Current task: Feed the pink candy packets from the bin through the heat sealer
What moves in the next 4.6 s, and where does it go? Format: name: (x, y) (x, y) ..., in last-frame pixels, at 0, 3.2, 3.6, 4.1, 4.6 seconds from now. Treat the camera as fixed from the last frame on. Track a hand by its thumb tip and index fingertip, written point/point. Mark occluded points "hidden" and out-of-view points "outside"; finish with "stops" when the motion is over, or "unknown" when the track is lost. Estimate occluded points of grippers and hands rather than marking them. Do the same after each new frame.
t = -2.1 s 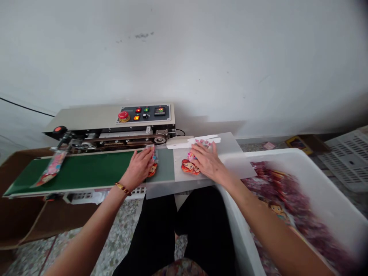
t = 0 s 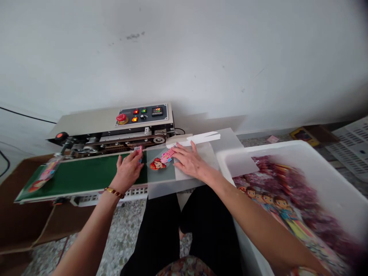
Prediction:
bunch of pink candy packets: hidden (274, 224) (278, 222) (263, 202) (210, 155)
left hand: (140, 162)/(142, 155) (266, 250)/(278, 235) (281, 251)/(281, 218) (259, 201)/(246, 184) (208, 155)/(196, 137)
right hand: (177, 161)/(173, 158) (279, 216)/(268, 214) (291, 216)/(287, 226) (269, 180)/(265, 190) (214, 151)/(215, 144)

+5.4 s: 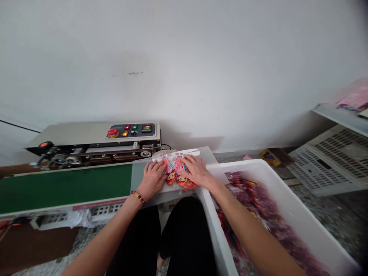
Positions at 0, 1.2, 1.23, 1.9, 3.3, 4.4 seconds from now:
pink candy packet: (170, 171) (97, 177) (97, 177) (97, 177) hidden hidden
pink candy packet: hidden (162, 171) (162, 171) (110, 176) hidden hidden
pink candy packet: hidden hidden hidden (160, 171) (28, 182) hidden
pink candy packet: hidden hidden hidden hidden (155, 172) (46, 180)
pink candy packet: hidden hidden hidden hidden (162, 168) (132, 173)
left hand: (164, 173)/(167, 165) (153, 171)/(158, 165) (157, 171)/(161, 164) (151, 170)/(157, 163) (155, 172)/(159, 163) (133, 172)/(138, 165)
right hand: (179, 171)/(179, 160) (170, 166)/(168, 161) (171, 167)/(169, 161) (161, 168)/(160, 163) (171, 168)/(169, 161) (165, 168)/(164, 164)

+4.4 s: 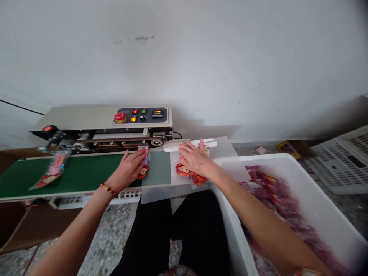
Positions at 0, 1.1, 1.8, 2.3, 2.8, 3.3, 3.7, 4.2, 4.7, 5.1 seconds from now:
pink candy packet: (144, 163) (19, 170) hidden hidden hidden hidden hidden hidden hidden hidden
pink candy packet: (183, 163) (122, 163) (38, 170) hidden hidden hidden hidden hidden hidden hidden
pink candy packet: hidden (175, 161) (176, 166) (175, 168) (174, 168) (168, 165) (138, 165) (79, 170) (79, 170) hidden
left hand: (144, 162)/(149, 154) (143, 162)/(146, 156) (169, 157)/(172, 153) (176, 169)/(175, 155) (176, 171)/(176, 156) (171, 166)/(172, 153) (139, 164)/(142, 154) (184, 166)/(186, 152) (171, 166)/(175, 153) (172, 167)/(174, 154)
right hand: (179, 159)/(177, 154) (183, 155)/(179, 151) (189, 166)/(185, 158) (180, 148)/(174, 152) (179, 148)/(172, 151) (193, 149)/(185, 147) (199, 159)/(193, 155) (191, 157)/(180, 151) (188, 150)/(182, 149) (179, 144)/(172, 145)

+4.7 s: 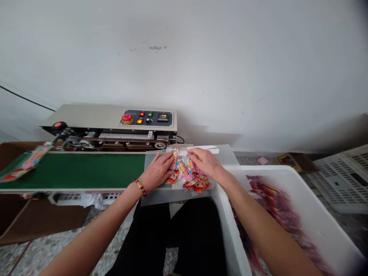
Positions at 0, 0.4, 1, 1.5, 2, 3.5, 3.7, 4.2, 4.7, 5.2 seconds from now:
pink candy packet: (173, 167) (171, 166) (132, 161) (73, 165) (73, 165) hidden hidden hidden hidden hidden
pink candy packet: hidden hidden hidden (182, 173) (178, 173) (61, 165) (61, 165) hidden hidden hidden
pink candy packet: hidden hidden hidden hidden hidden (178, 167) (182, 170) (173, 169) (163, 169) (110, 166)
pink candy packet: hidden hidden hidden hidden hidden hidden hidden (189, 171) (182, 171) (173, 167)
left hand: (172, 170)/(177, 157) (173, 171)/(176, 158) (136, 164)/(139, 154) (180, 177)/(183, 165) (177, 176)/(179, 166) (173, 171)/(176, 159) (176, 170)/(181, 159) (166, 162)/(172, 157) (162, 168)/(167, 158) (174, 167)/(179, 159)
right hand: (190, 155)/(184, 153) (181, 149)/(174, 149) (189, 169)/(181, 166) (184, 157)/(178, 156) (188, 158)/(179, 157) (195, 170)/(188, 167) (185, 160)/(180, 156) (189, 169)/(186, 160) (182, 166)/(179, 159) (189, 163)/(185, 157)

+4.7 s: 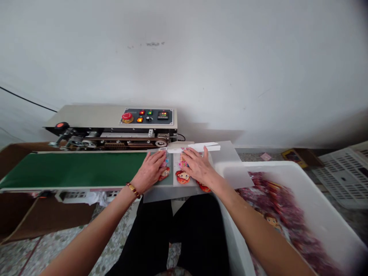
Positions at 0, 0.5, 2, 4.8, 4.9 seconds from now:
pink candy packet: (164, 166) (111, 164) hidden hidden hidden
pink candy packet: (183, 168) (174, 165) (165, 165) hidden hidden
bunch of pink and blue candy packets: hidden hidden hidden (289, 226) (298, 226)
left hand: (163, 166)/(168, 156) (175, 165)/(180, 156) (167, 167)/(171, 152) (250, 243)/(263, 237) (264, 251)/(282, 240)
right hand: (182, 164)/(180, 157) (190, 160)/(185, 155) (199, 156)/(192, 152) (295, 239)/(284, 229) (307, 242)/(293, 236)

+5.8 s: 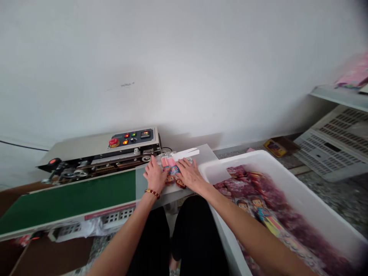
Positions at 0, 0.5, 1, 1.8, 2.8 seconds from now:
bunch of pink and blue candy packets: (175, 169) (177, 173) (175, 172) (181, 173) (170, 176)
pink and blue candy packet: (167, 169) (161, 175) (152, 176) (78, 191) hidden
pink and blue candy packet: hidden hidden hidden (168, 178) (140, 180)
left hand: (168, 167)/(157, 157) (161, 175)/(163, 166) (154, 177)/(158, 167) (165, 177)/(167, 167) (142, 180)/(144, 171)
right hand: (178, 173)/(175, 163) (174, 171)/(171, 165) (173, 172)/(169, 166) (176, 174)/(171, 168) (162, 173)/(162, 168)

